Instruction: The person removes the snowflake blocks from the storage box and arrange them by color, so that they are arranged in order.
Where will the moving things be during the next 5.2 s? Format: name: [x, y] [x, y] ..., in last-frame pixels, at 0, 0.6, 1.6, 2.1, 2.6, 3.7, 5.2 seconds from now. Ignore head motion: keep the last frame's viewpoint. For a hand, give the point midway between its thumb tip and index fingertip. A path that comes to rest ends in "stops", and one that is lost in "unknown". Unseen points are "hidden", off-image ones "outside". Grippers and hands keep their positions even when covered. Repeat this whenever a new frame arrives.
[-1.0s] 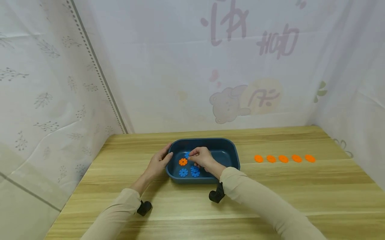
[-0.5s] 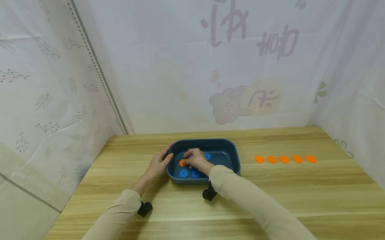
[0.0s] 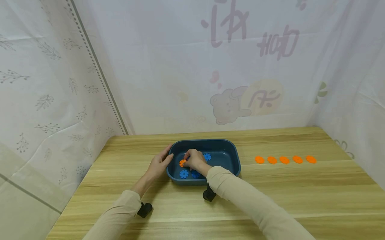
orange snowflake block: [183, 163] [184, 164] [224, 147] [270, 144] hidden [327, 158] [326, 159]
right hand: [178, 164] [180, 163] [222, 146] [268, 144] unknown

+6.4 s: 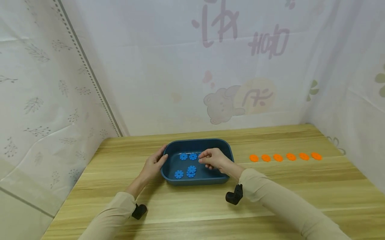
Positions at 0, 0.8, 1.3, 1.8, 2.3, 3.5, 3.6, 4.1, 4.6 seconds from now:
blue snowflake block: [192, 169] [192, 169] [192, 169] [193, 166] [211, 154] [259, 169] stops
right hand: [195, 161] [189, 168] [189, 170] [190, 167] [210, 155] [257, 169] stops

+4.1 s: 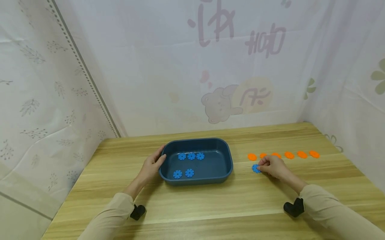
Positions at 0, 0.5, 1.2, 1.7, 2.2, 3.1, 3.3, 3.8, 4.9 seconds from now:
blue snowflake block: [189, 173] [189, 173] [189, 173] [189, 173] [188, 173] [189, 173] [189, 173] [189, 173] [200, 162]
right hand: [255, 169] [254, 166] [200, 161] [184, 172] [184, 174] [185, 174] [185, 173] [186, 174] [197, 162]

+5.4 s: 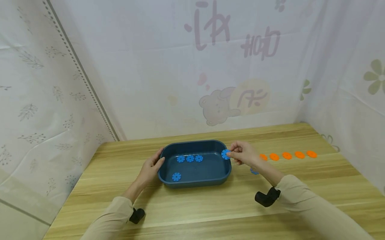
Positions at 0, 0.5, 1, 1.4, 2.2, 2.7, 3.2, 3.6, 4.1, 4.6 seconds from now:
blue snowflake block: [226, 154] [262, 160] [268, 168] stops
right hand: [224, 154] [260, 160] [267, 168] [267, 169] [257, 162] [211, 157] [182, 168] [173, 175] [171, 177] [171, 178]

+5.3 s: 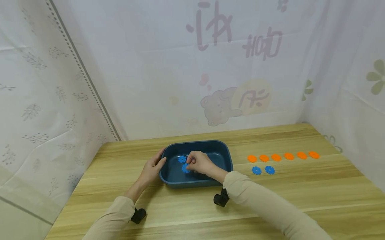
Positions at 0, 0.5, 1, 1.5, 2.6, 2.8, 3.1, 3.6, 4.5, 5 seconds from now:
blue snowflake block: [186, 168] [209, 158] [251, 153] [282, 165] [283, 169] stops
right hand: [182, 168] [206, 157] [248, 153] [280, 165] [282, 169] [282, 169] [278, 164] [236, 149] [198, 156] [196, 157]

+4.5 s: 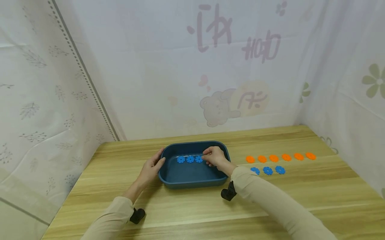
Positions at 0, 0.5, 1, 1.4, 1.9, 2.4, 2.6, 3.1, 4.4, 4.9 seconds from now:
blue snowflake block: [199, 159] [199, 159] [199, 158] [199, 160] [199, 160] [202, 153] [211, 150] [258, 149] [293, 168] [293, 168]
right hand: [197, 157] [195, 158] [195, 159] [195, 160] [195, 160] [199, 153] [209, 149] [256, 149] [292, 169] [291, 165]

